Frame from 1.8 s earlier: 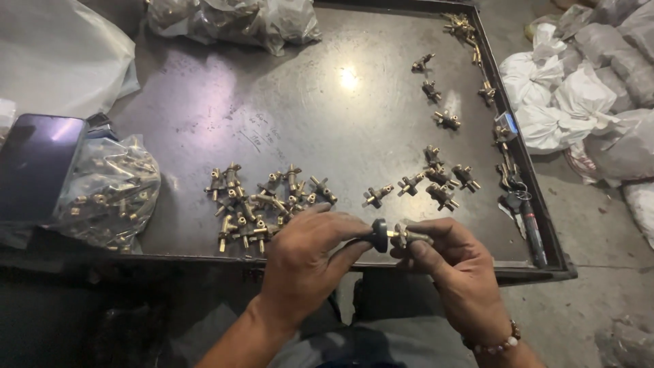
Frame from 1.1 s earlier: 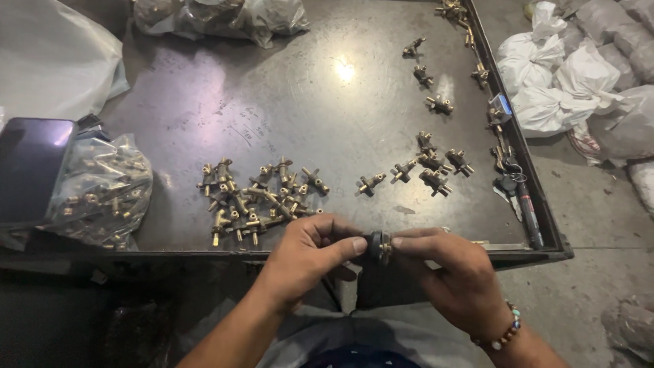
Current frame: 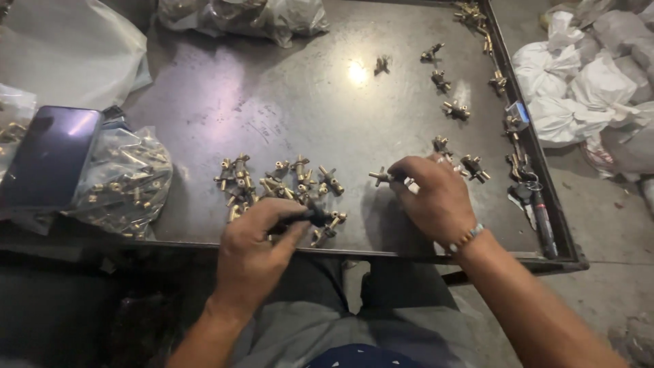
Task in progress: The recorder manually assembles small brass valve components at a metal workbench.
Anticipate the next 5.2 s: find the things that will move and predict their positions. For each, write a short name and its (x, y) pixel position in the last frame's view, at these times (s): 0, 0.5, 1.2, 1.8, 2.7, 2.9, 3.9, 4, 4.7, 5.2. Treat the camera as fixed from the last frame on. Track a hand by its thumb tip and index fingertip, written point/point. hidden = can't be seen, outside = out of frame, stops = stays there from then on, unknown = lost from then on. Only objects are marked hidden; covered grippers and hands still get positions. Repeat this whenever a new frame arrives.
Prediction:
black round knob tool: (316, 214) (378, 215) (378, 238) (296, 200) (369, 218) (373, 223) (318, 203) (304, 200) (336, 213) (363, 224)
small brass valve: (384, 177) (399, 221) (392, 241) (338, 192) hidden hidden hidden hidden hidden hidden
small brass valve: (381, 65) (381, 65) (381, 65) (381, 65) (391, 223) (391, 230) (373, 208) hidden hidden hidden
small brass valve: hidden hidden hidden hidden hidden hidden (345, 162) (345, 162) (367, 192) (378, 226)
left hand: (304, 221)/(298, 209) (364, 225)/(364, 208) (363, 240)/(367, 227) (288, 218)/(283, 202) (355, 229)/(357, 212) (361, 233)/(363, 218) (312, 219)/(306, 205) (294, 216)/(288, 200) (324, 223)/(319, 209) (352, 234)/(352, 217)
right hand: (393, 187)/(396, 173) (413, 223)/(397, 218) (400, 241)/(395, 239) (375, 178)/(381, 151) (405, 221)/(391, 221) (404, 227)/(388, 229) (386, 204)/(371, 204) (374, 213)/(375, 174) (368, 205)/(377, 195) (385, 238)/(380, 221)

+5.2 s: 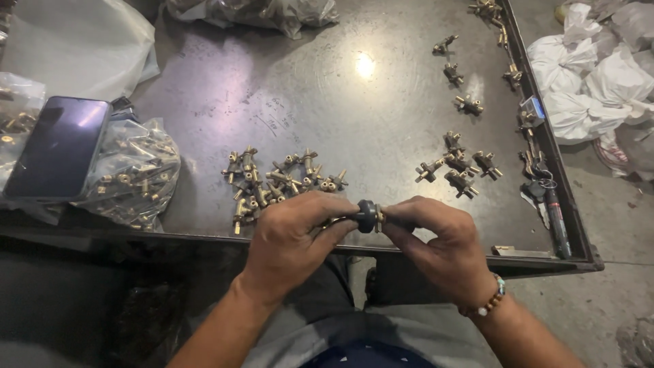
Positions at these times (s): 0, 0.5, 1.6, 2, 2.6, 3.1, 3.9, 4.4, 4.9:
black round knob tool: (366, 216) (367, 230) (306, 207) (362, 221) (387, 225) (392, 235) (339, 198) (336, 213) (399, 222)
small brass valve: (381, 218) (385, 233) hidden hidden hidden hidden hidden hidden hidden
small brass valve: (428, 171) (428, 171) (428, 171) (421, 190) (406, 230) (408, 239) (433, 203) hidden hidden
small brass valve: hidden hidden hidden hidden (426, 31) (426, 31) (426, 31) (392, 226) (416, 227)
left hand: (354, 226)/(355, 208) (353, 235)/(358, 224) (295, 215)/(292, 201) (352, 231)/(349, 214) (376, 235)/(375, 219) (373, 237)/(378, 222) (332, 215)/(332, 201) (321, 220)/(318, 205) (382, 229)/(386, 213)
right hand: (387, 230)/(383, 213) (389, 242)/(385, 225) (428, 172)/(414, 144) (427, 198)/(425, 182) (414, 231)/(401, 228) (412, 235)/(400, 231) (429, 200)/(412, 208) (402, 234)/(398, 220) (425, 226)/(411, 229)

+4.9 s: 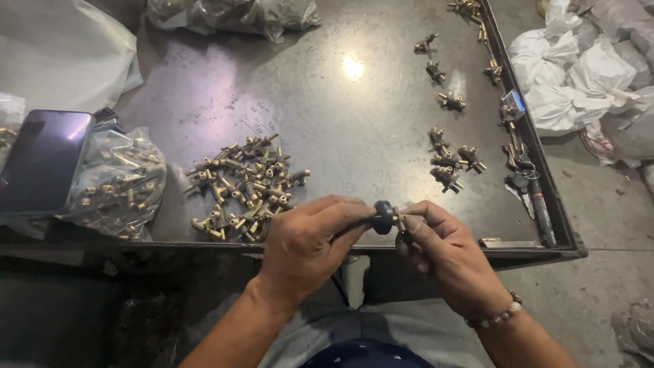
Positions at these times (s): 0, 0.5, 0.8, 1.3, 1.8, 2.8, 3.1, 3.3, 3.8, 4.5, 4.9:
black round knob tool: (382, 217) (380, 233) (377, 236) (285, 199) (348, 214) (380, 233) (377, 244) (375, 247) (378, 250) (391, 257) (383, 251)
small brass valve: (401, 221) (394, 234) (392, 238) hidden hidden hidden hidden hidden hidden hidden hidden
small brass valve: hidden hidden (393, 96) (393, 96) (397, 169) (400, 235) (392, 244) (391, 247) (394, 250) (410, 259) (406, 252)
left hand: (367, 225)/(369, 208) (365, 238)/(366, 224) (364, 247)/(366, 233) (272, 210)/(263, 193) (338, 226)/(334, 211) (362, 244)/(365, 226) (363, 250)/(366, 234) (361, 246)/(363, 241) (363, 254)/(369, 248) (365, 270)/(381, 259) (366, 259)/(375, 243)
right hand: (411, 220)/(398, 224) (397, 245)/(390, 232) (396, 239)/(390, 245) (368, 181)/(377, 157) (402, 160)/(400, 165) (408, 239)/(393, 234) (399, 259)/(397, 238) (407, 254)/(400, 240) (405, 261)/(407, 243) (417, 260)/(405, 261) (404, 261)/(397, 253)

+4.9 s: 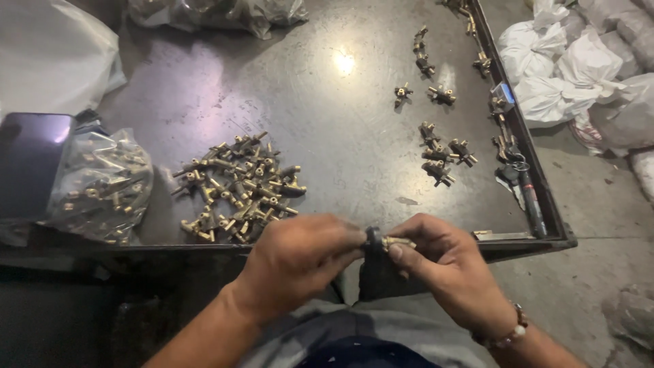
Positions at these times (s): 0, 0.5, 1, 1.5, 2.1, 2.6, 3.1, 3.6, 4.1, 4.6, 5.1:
black round knob tool: (373, 243) (372, 195) (368, 204) (310, 188) (309, 216) (334, 191) (344, 218) (362, 211) (289, 172) (352, 212) (373, 195)
small brass valve: (395, 243) (386, 200) (383, 206) (403, 173) hidden hidden hidden hidden hidden hidden hidden
small brass valve: hidden (329, 125) (329, 125) (329, 125) (325, 121) (365, 189) (355, 217) (379, 213) (295, 150) hidden hidden
small brass valve: (437, 172) (437, 172) (437, 172) (437, 172) (437, 172) (437, 172) (437, 172) (437, 172) (437, 172) (443, 171) (429, 191)
left hand: (356, 252)/(364, 235) (355, 201)/(365, 189) (356, 212)/(354, 196) (311, 206)/(305, 195) (300, 228)/(295, 213) (325, 199)/(323, 188) (330, 218)/(336, 212) (350, 222)/(353, 211) (279, 184)/(271, 170) (339, 221)/(336, 207) (364, 208)/(361, 192)
right hand: (395, 253)/(388, 245) (390, 199)/(383, 200) (387, 212)/(383, 202) (407, 171)/(403, 174) (321, 128)/(337, 116) (375, 186)/(367, 180) (367, 227)/(364, 211) (385, 207)/(374, 208) (338, 166)/(340, 129) (432, 179)/(445, 165) (432, 190)/(436, 187)

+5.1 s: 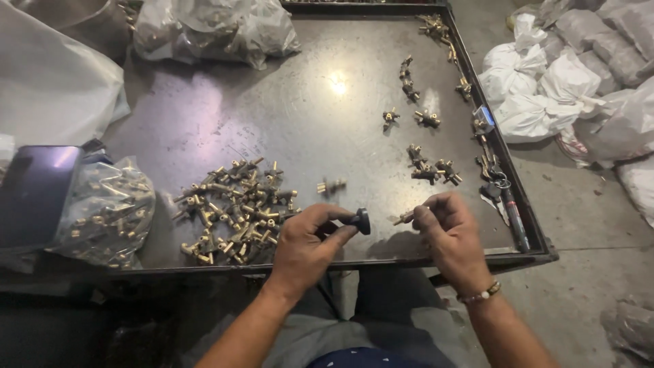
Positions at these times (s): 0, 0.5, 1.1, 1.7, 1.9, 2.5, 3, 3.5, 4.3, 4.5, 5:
black round knob tool: (362, 221) (360, 217) (362, 224) (283, 193) (312, 210) (357, 198) (366, 204) (362, 201) (367, 214) (355, 229) (283, 209)
small brass valve: (415, 215) (382, 220) (380, 221) hidden hidden hidden hidden hidden hidden hidden hidden
small brass valve: (331, 187) hidden hidden (322, 238) (332, 228) (368, 210) (378, 208) (379, 209) (379, 218) (367, 227) (367, 210)
left hand: (354, 233)/(350, 218) (352, 225)/(350, 214) (350, 233)/(351, 222) (271, 201)/(268, 184) (302, 220)/(300, 204) (347, 206)/(346, 192) (351, 211)/(354, 198) (353, 208)/(354, 192) (356, 219)/(357, 207) (342, 224)/(348, 223) (286, 226)/(286, 212)
right hand: (420, 212)/(424, 209) (392, 227)/(384, 222) (383, 232)/(375, 226) (332, 243)/(313, 234) (333, 234)/(329, 226) (374, 198)/(366, 211) (385, 202)/(373, 207) (387, 209)/(378, 206) (382, 222)/(376, 213) (376, 236)/(370, 223) (367, 204)/(361, 210)

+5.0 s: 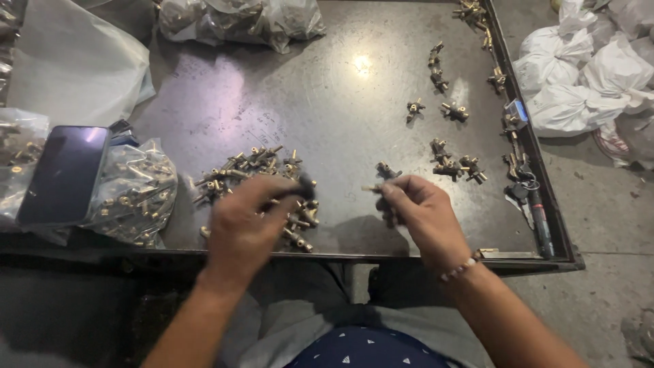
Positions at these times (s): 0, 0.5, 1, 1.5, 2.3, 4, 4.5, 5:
black round knob tool: (306, 188) (317, 226) (355, 211) (360, 219) (374, 215) hidden (298, 165) (372, 216)
small brass valve: (387, 172) (389, 189) (393, 208) (385, 215) (399, 221) hidden hidden hidden
left hand: (307, 205)/(308, 191) (307, 233)/(302, 221) (347, 221)/(343, 212) (349, 229)/(348, 213) (355, 229)/(362, 213) unknown
right hand: (387, 189)/(380, 194) (384, 196)/(392, 188) (397, 214)/(401, 201) (393, 223)/(393, 213) (405, 219)/(399, 215) unknown

